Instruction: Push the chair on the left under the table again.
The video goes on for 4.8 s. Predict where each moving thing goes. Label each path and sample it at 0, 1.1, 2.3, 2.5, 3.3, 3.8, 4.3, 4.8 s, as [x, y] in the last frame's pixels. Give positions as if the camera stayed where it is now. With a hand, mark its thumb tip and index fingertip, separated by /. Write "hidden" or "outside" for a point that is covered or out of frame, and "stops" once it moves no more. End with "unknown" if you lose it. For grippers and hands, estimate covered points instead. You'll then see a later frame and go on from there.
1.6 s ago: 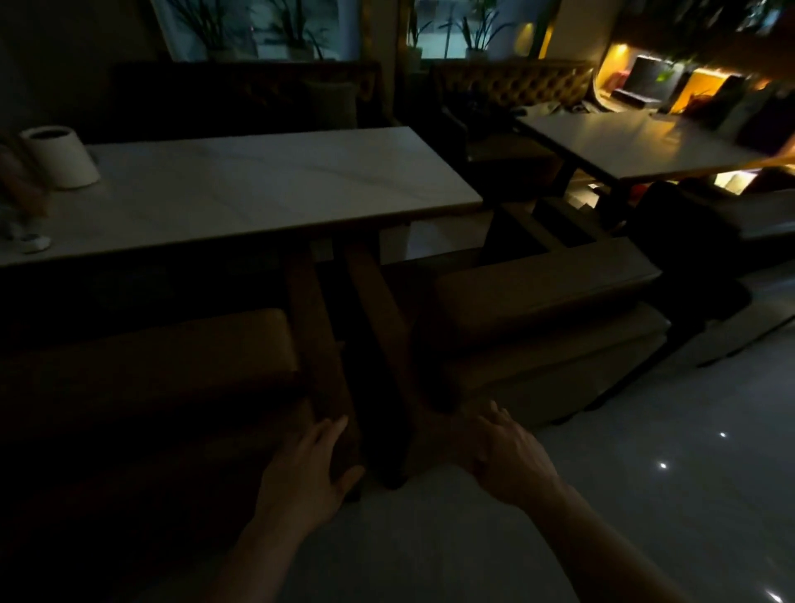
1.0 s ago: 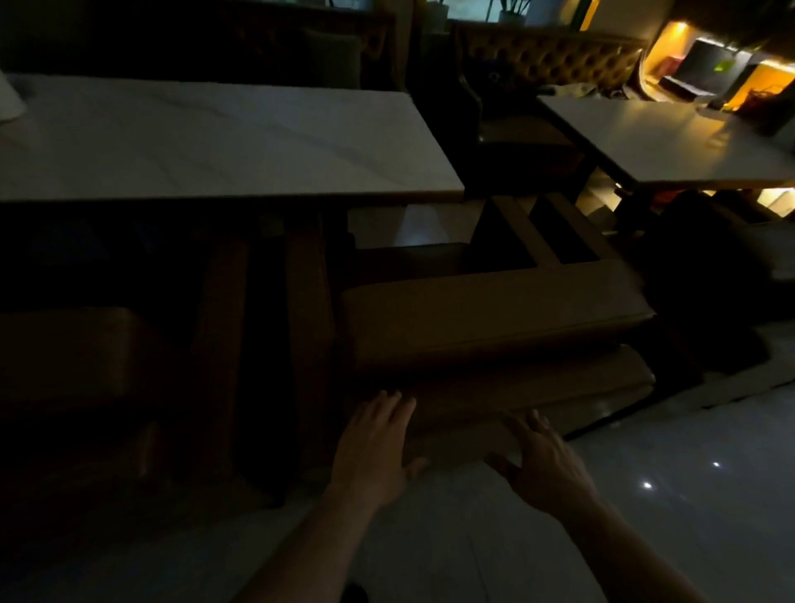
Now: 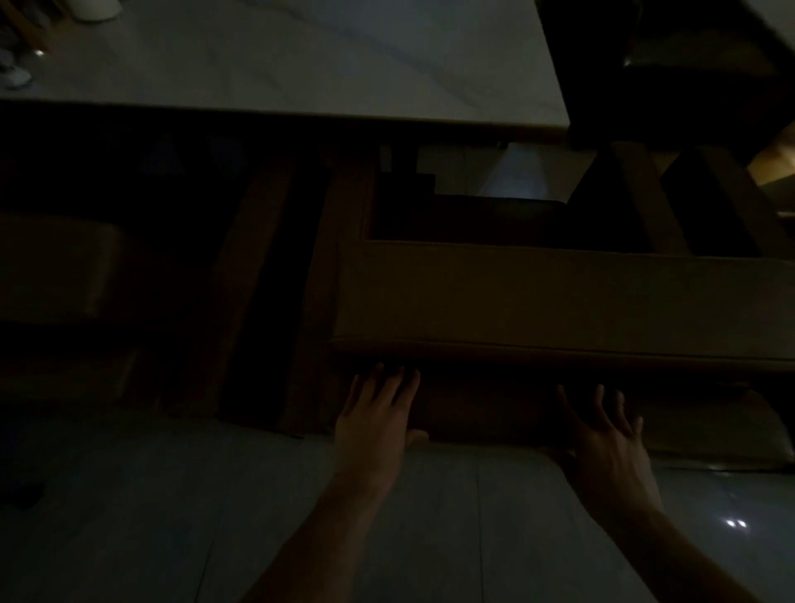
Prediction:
brown leather armchair: [540, 317] [535, 316] [535, 303] [533, 309] [537, 314] [567, 326] stops
left hand: [428, 433]/[414, 371] [415, 425]/[401, 369] [415, 409]/[401, 354] [412, 420]/[399, 366] [409, 429]/[396, 366] [521, 489]/[490, 397] outside outside
right hand: [541, 441]/[561, 381] [528, 444]/[548, 386] [525, 429]/[551, 374] [525, 443]/[547, 386] [526, 445]/[545, 383] [580, 499]/[598, 414] outside outside

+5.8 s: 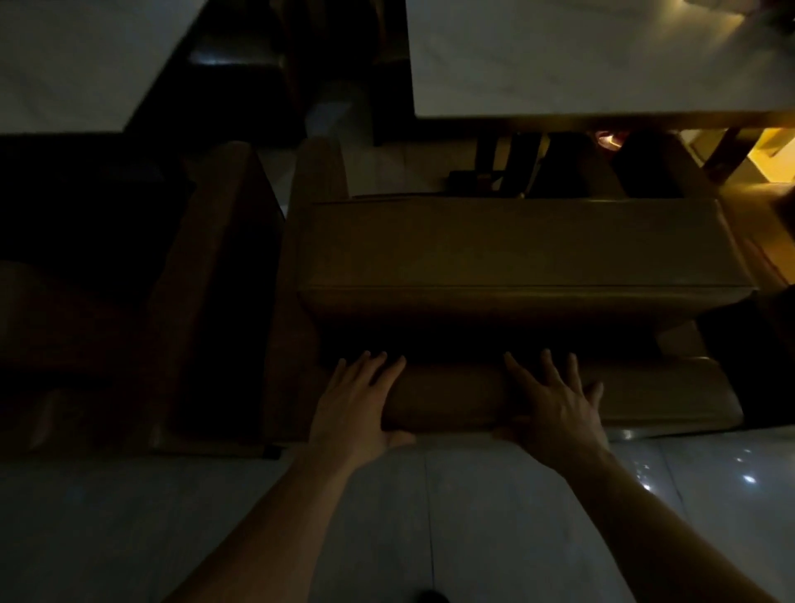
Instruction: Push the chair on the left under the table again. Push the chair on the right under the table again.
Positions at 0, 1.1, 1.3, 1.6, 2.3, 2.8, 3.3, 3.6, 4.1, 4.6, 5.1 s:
brown leather armchair: [509, 280] [474, 296] [474, 294] [469, 276] [476, 287] [475, 287] [556, 294] stops
left hand: [419, 432]/[401, 350] [369, 451]/[354, 377] [368, 451]/[355, 374] [367, 423]/[352, 353] [357, 437]/[345, 364] [358, 442]/[343, 361] [335, 465]/[314, 373] [314, 517]/[291, 390] outside/[557, 417] outside outside
right hand: [491, 426]/[513, 345] [444, 455]/[468, 375] [444, 454]/[468, 370] [440, 426]/[462, 349] [429, 443]/[459, 362] [431, 447]/[459, 364] [399, 462]/[437, 376] [390, 507]/[433, 397] outside outside outside

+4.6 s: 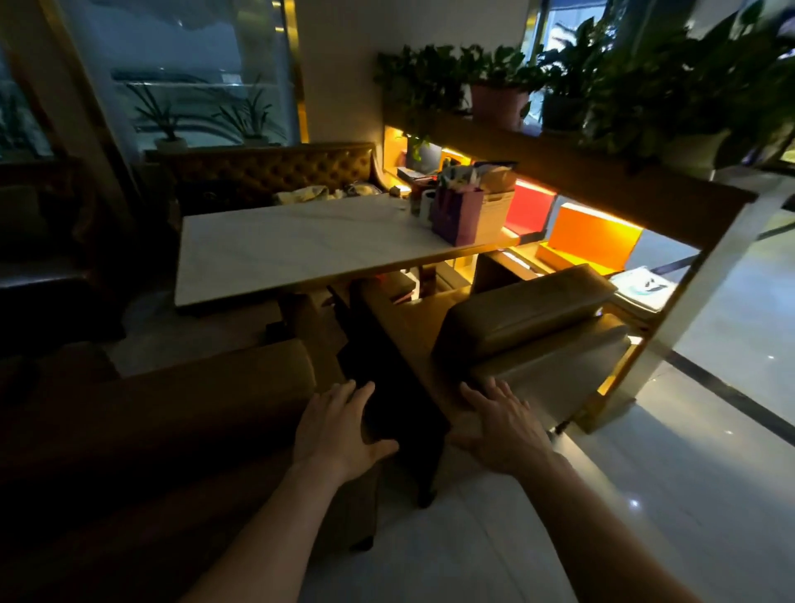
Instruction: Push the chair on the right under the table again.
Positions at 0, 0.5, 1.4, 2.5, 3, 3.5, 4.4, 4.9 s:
brown leather armchair: [515, 329] [515, 329] [505, 335] [504, 337] [502, 350] [507, 363] [483, 345] [487, 350]
left hand: [400, 438]/[372, 375] [528, 367]/[502, 331] [551, 371]/[523, 341] [524, 384]/[500, 359] [524, 398]/[499, 376] [537, 417]/[506, 389] [493, 394]/[471, 367] [496, 401]/[473, 373]
right hand: [446, 435]/[462, 377] [554, 360]/[559, 328] [568, 360]/[560, 322] [558, 373]/[550, 341] [561, 389]/[550, 358] [571, 402]/[556, 366] [533, 384]/[526, 354] [536, 391]/[530, 362]

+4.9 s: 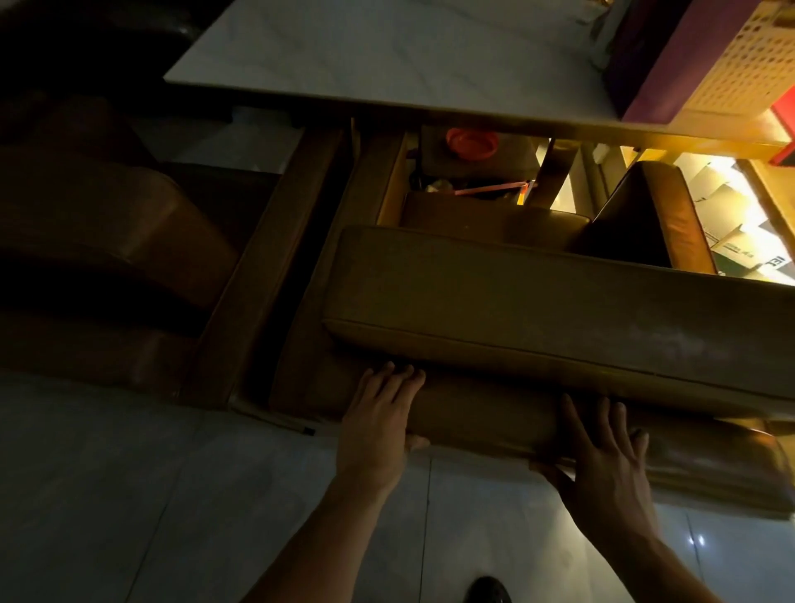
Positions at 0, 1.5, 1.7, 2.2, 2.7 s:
brown leather armchair: [547, 323] [541, 315] [546, 314] [551, 319] [567, 317]
right hand: [534, 462]/[568, 404] [550, 461]/[582, 393] stops

